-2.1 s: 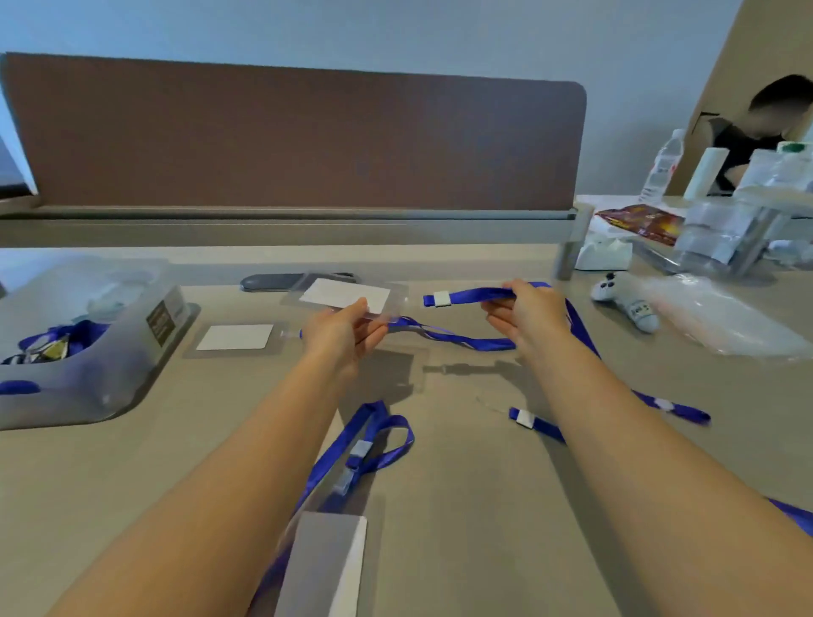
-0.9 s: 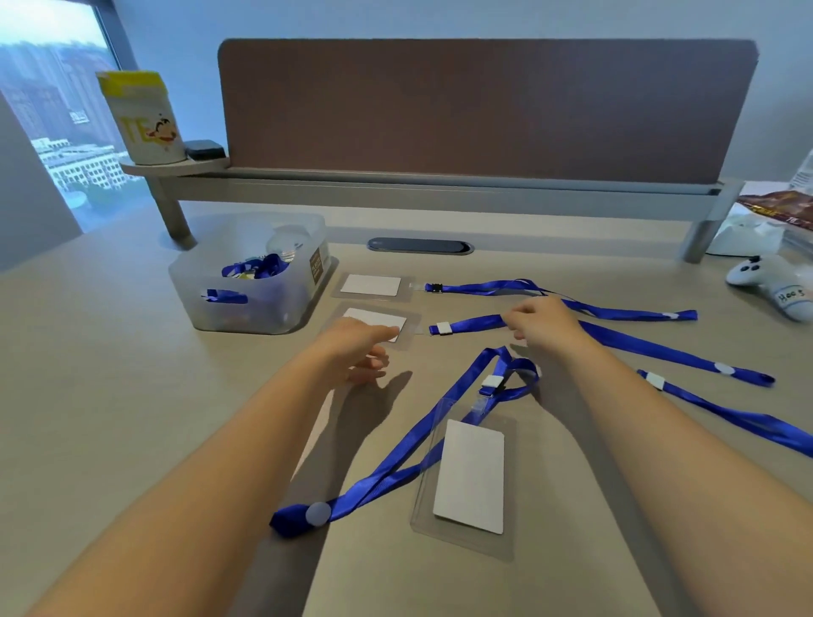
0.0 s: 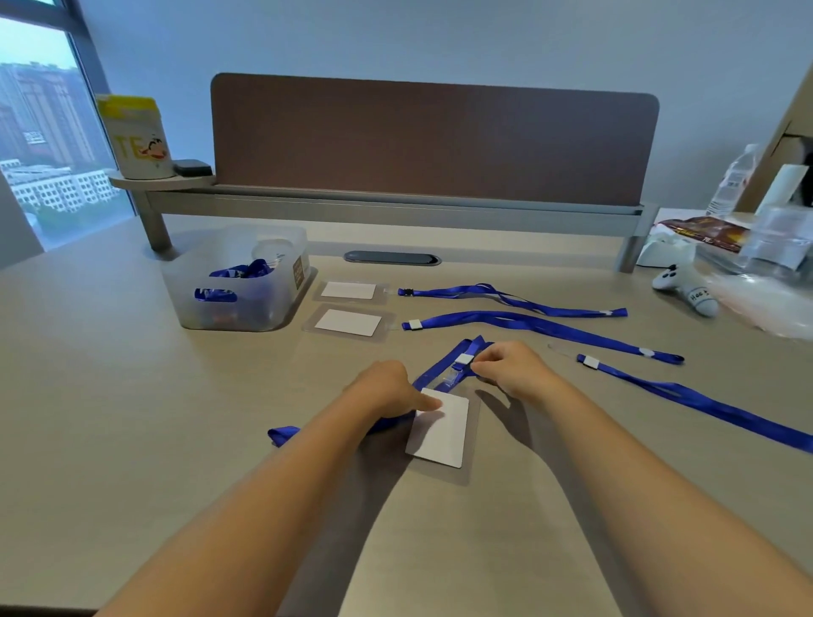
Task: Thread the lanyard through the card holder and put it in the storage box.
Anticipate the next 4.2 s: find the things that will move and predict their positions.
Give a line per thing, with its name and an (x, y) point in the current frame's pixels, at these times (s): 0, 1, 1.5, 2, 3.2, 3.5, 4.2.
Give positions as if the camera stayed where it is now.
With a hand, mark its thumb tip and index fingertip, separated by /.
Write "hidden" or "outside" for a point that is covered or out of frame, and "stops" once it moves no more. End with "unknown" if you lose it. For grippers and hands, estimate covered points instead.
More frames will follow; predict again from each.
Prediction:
clear card holder with white card: (440, 427) (395, 347) (368, 343) (380, 334) (383, 342) (396, 335) (397, 287)
blue lanyard with white clasp: (434, 373) (408, 397) (396, 387) (396, 391) (394, 396) (389, 399) (402, 407)
left hand: (439, 400)/(403, 391) (408, 330)/(407, 314) (378, 316)/(375, 310) (405, 293)/(396, 265) (403, 267)/(399, 271) (386, 266)/(395, 275) (383, 272)/(380, 264)
right hand: (472, 362)/(467, 362) (434, 334)/(427, 308) (423, 320)/(422, 325) (419, 302)/(413, 309) (406, 274)/(401, 283) (404, 270)/(396, 276) (429, 277)/(428, 305)

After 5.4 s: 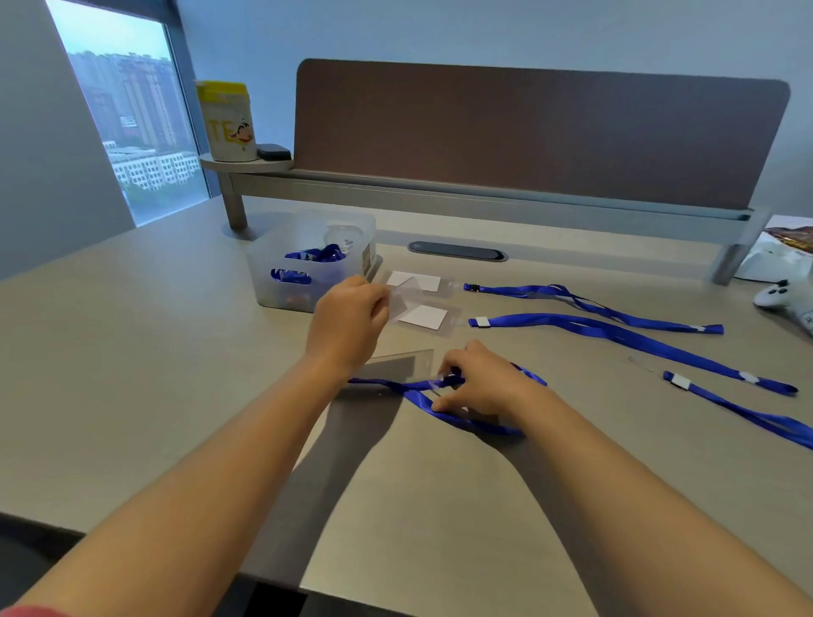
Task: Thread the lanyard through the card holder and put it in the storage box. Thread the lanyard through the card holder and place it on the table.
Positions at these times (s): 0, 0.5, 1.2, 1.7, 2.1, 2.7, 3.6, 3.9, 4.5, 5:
clear card holder with white card: (401, 299) (350, 306) (348, 307) (267, 267) (240, 202) (238, 203) (565, 298) (600, 308) (587, 315) (574, 299)
blue lanyard with white clasp: (434, 401) (420, 404) (407, 392) (408, 297) (358, 229) (327, 251) stops
blue lanyard with white clasp: (762, 419) (762, 419) (762, 419) (762, 419) (762, 419) (762, 419) (762, 419) outside outside outside
left hand: (389, 289)/(386, 277) (341, 289)/(342, 280) (337, 285)/(338, 279) (252, 222)/(256, 225) (219, 172)/(229, 179) (215, 175)/(223, 177) (548, 279)/(549, 279) (579, 290)/(580, 288) (575, 292)/(573, 296) (570, 279)/(574, 253)
right hand: (428, 402)/(435, 374) (402, 388)/(418, 372) (404, 396)/(405, 382) (385, 243)/(376, 233) (340, 189)/(338, 186) (294, 244)/(287, 223) (651, 353)/(647, 357) (660, 383)/(663, 389) (642, 341)/(632, 340) (605, 284)/(595, 302)

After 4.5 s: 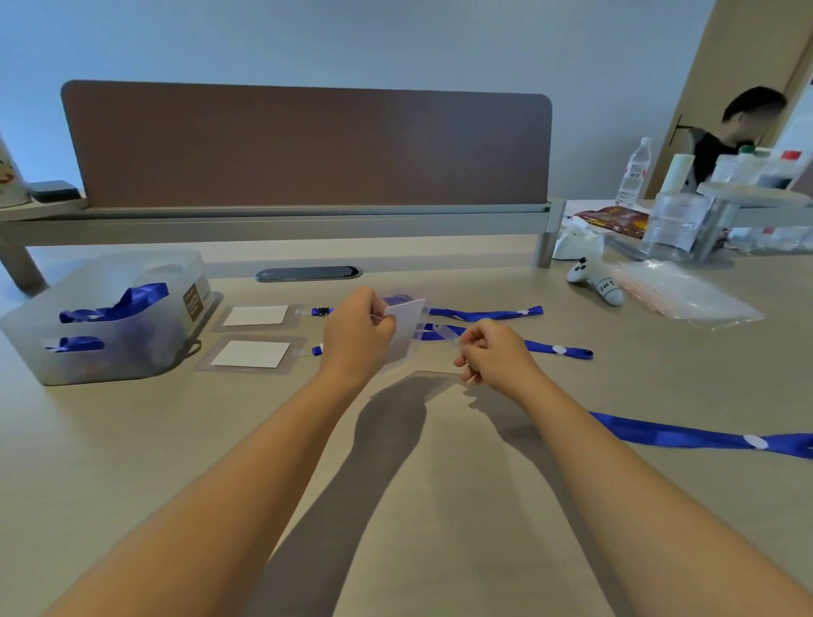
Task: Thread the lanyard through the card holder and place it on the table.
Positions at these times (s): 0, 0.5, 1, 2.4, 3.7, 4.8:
clear card holder with white card: (401, 328) (380, 317) (360, 303) (291, 350) (220, 313) (372, 306)
blue lanyard with white clasp: (661, 435) (501, 440) (461, 449) (527, 460) (439, 472) (575, 256)
left hand: (388, 307)/(385, 313) (369, 299)/(374, 271) (343, 302)/(358, 256) (295, 310)/(295, 312) (206, 311)/(224, 316) (361, 308)/(370, 312)
right hand: (460, 341)/(453, 342) (403, 298)/(397, 317) (376, 279)/(366, 305) (288, 319)/(289, 332) (292, 386)/(259, 388) (555, 255)/(560, 242)

